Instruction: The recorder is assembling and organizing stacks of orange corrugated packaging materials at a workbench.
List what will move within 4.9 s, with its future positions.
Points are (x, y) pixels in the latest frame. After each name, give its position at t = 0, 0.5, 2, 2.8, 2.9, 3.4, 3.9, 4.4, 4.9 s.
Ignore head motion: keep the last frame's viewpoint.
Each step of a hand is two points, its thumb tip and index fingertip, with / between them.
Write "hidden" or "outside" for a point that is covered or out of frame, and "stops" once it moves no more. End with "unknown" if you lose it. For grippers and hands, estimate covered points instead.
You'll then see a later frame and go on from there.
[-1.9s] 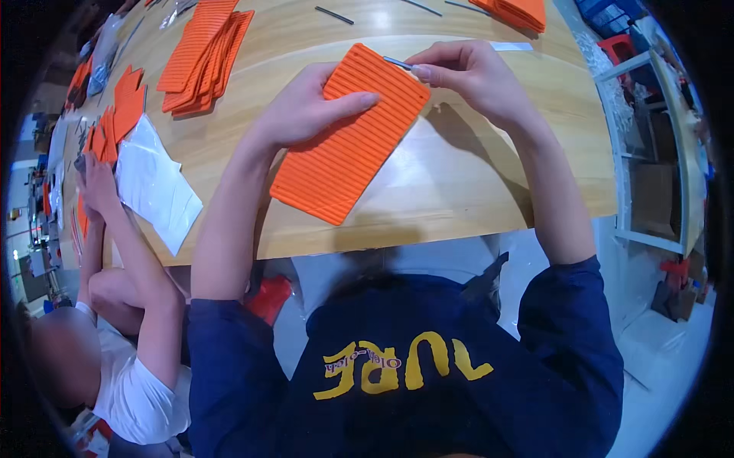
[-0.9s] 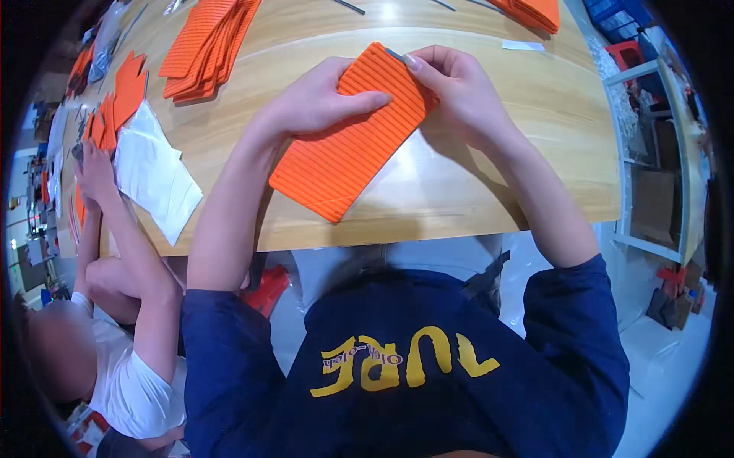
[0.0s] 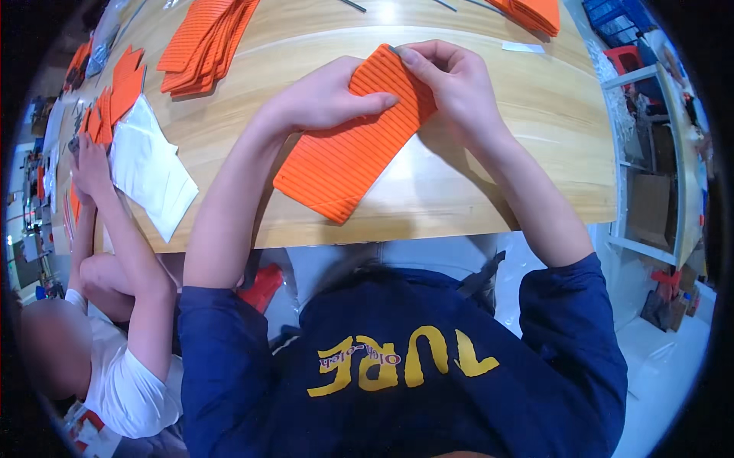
orange ribbed pad: (354, 137) (365, 119) (372, 126) (375, 132) (375, 134) (380, 125) (381, 118) (408, 53) outside
thin gray strip: (413, 62) (398, 35) (385, 41) (387, 48) (387, 49) (388, 39) (384, 32) outside hidden
left hand: (394, 104)/(384, 100) (393, 56)/(394, 31) (379, 47)/(373, 38) (381, 51)/(373, 46) (383, 51)/(373, 48) (387, 50)/(377, 36) (380, 36)/(367, 34) (406, 65)/(415, 48) (396, 60)/(400, 66)
right hand: (404, 54)/(397, 58) (405, 47)/(406, 35) (388, 61)/(404, 49) (393, 58)/(413, 49) (391, 59)/(411, 50) (400, 50)/(412, 49) (394, 46)/(395, 33) (437, 28)/(421, 28) unknown

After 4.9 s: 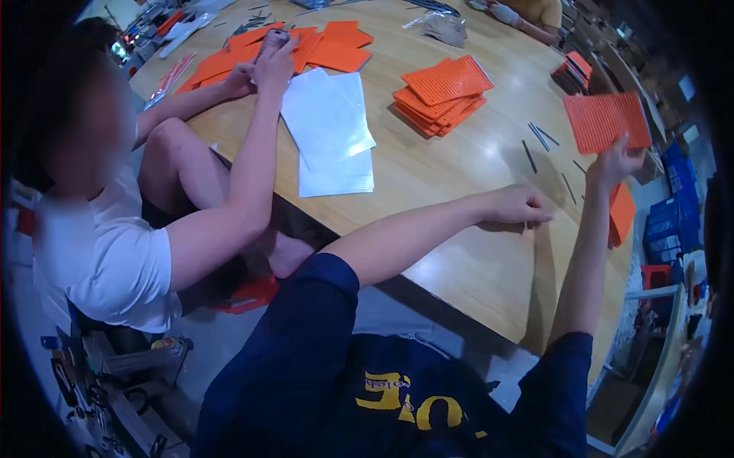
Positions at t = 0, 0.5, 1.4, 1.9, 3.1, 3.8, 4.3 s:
orange ribbed pad: (606, 123) (461, 82) (562, 158) (550, 213) (540, 226) (534, 222) (545, 221)
thin gray strip: (643, 118) (487, 61) (548, 125) (580, 173) (572, 176) (564, 171) (572, 176)
orange ribbed pad: (448, 80) (481, 103) (541, 157) (544, 207) (538, 225) hidden hidden
left hand: (545, 222)/(542, 226) (541, 212)/(552, 194) (512, 133)/(522, 140) (553, 193)/(550, 190) (552, 190)/(549, 207) (552, 178)/(552, 194) (543, 212)/(550, 195)
right hand: (628, 130)/(635, 134) (481, 85)/(515, 78) (587, 139)/(579, 133) (567, 204)/(558, 196) (574, 200)/(551, 197) (571, 203)/(553, 198) (565, 198)/(557, 198)

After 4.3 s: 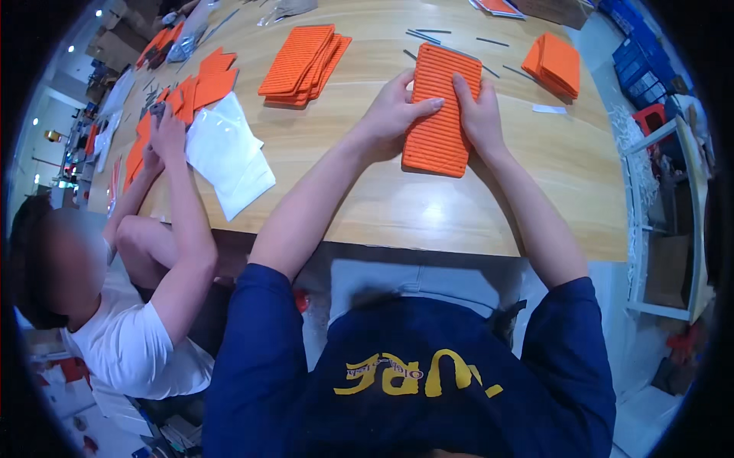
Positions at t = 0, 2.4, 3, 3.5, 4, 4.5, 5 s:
orange ribbed pad: (442, 111) (293, 84) (295, 57) stops
orange ribbed pad: (560, 62) (560, 62) (560, 62) (553, 58) (556, 32) (550, 57) outside
left hand: (440, 103)/(442, 83) (311, 47)/(288, 34) (291, 50)/(275, 26) (406, 85)/(400, 67) (402, 86)/(397, 70) (399, 86)/(394, 70) (389, 87)/(387, 73)

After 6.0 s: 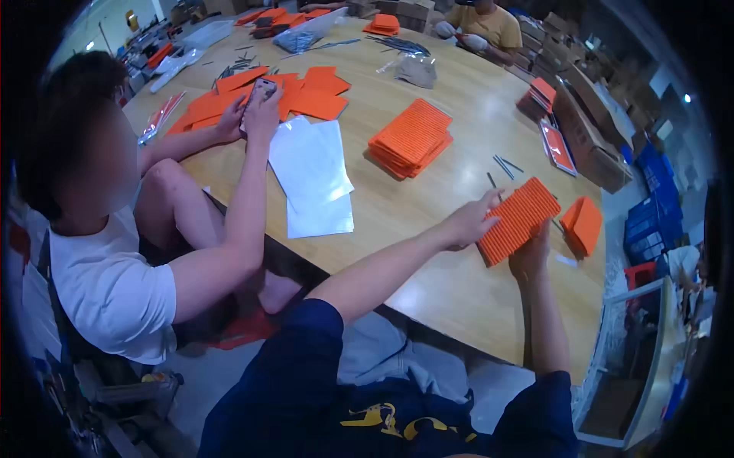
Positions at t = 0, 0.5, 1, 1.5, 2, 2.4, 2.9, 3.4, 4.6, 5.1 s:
orange ribbed pad: (518, 220) (506, 82) (435, 54) (433, 60) (480, 66) (513, 193) (476, 183) (475, 211) (497, 266) (490, 274)
thin gray strip: (493, 183) (493, 183) (493, 183) (493, 183) (493, 183) (493, 183) (493, 183) (526, 208) (547, 243) (532, 249)
left hand: (495, 219)/(502, 192) (490, 238)/(500, 198) (493, 246)/(490, 247) (486, 209)/(493, 206) (488, 201)/(495, 195) (494, 226)/(499, 199) (468, 155)/(472, 153) (482, 183)/(484, 189) (513, 254)/(510, 247) (518, 258)/(509, 257)
right hand: (548, 214)/(526, 201) (512, 61)/(508, 58) (421, 43)/(442, 24) (423, 47)/(447, 26) (489, 62)/(496, 55) (511, 207)/(568, 190) (497, 195)/(505, 189) (523, 208)/(521, 208) (544, 242)/(541, 236) (527, 247)/(523, 246)

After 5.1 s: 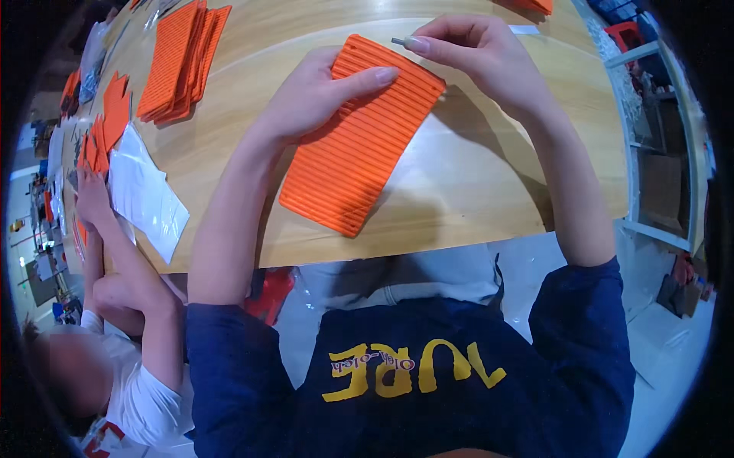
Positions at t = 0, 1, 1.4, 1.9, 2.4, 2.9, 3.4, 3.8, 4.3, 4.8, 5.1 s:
orange ribbed pad: (358, 136) (357, 142) (359, 145) (361, 153) (371, 149) (366, 116) (371, 125) (369, 126) (371, 120) (370, 130) (374, 127)
thin gray strip: (413, 45) (411, 57) (404, 61) (402, 62) (405, 58) (380, 18) (384, 28) (382, 31) (378, 24) (378, 37) (381, 34)
left hand: (393, 76)/(389, 80) (398, 89)/(388, 86) (396, 93)/(388, 94) (404, 106)/(398, 102) (408, 82)/(402, 58) (365, 36)/(353, 13) (375, 47)/(366, 22) (371, 47)/(364, 28) (370, 39)/(364, 23) (370, 46)/(363, 33) (369, 45)/(360, 33)
right hand: (409, 45)/(402, 48) (403, 52)/(400, 60) (393, 55)/(388, 63) (385, 57)/(379, 64) (388, 53)/(379, 55) (389, 42)/(390, 32) (393, 50)/(407, 40) (392, 60)/(406, 51) (393, 46)/(411, 29) (390, 50)/(411, 44) (386, 46)/(402, 40)

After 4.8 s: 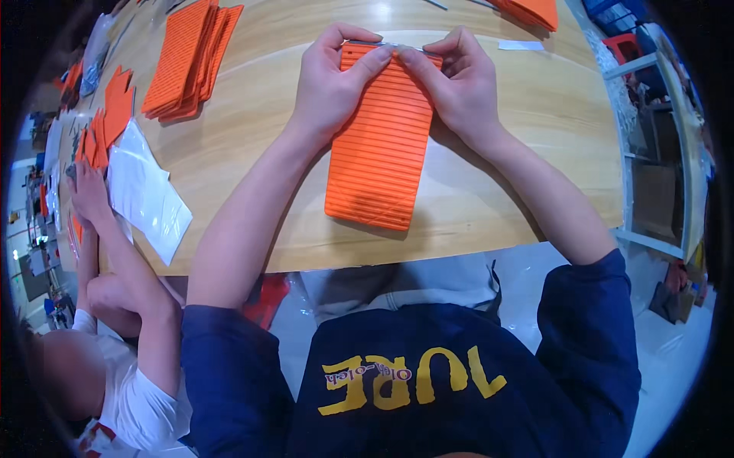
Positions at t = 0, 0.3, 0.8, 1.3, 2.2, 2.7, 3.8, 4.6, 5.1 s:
orange ribbed pad: (381, 137) (386, 134) (404, 120) (404, 121) (388, 95) (346, 60) (167, 24) (152, 68) (152, 68)
thin gray strip: (392, 46) (395, 43) (398, 33) (403, 30) (361, 13) outside outside hidden hidden
left hand: (385, 54)/(378, 41) (384, 53)/(374, 41) (389, 41)/(375, 36) (399, 42)/(386, 34) (369, 24)/(355, 20) outside (372, 56)/(376, 25) (362, 47)/(361, 28) (343, 47)/(341, 27)
right hand: (405, 60)/(425, 54) (400, 56)/(415, 51) (431, 48)/(429, 30) (439, 47)/(436, 34) (403, 70)/(406, 28) (404, 108)/(390, 58) (173, 32)/(184, 50) (481, 172)/(467, 79) (492, 21)/outside

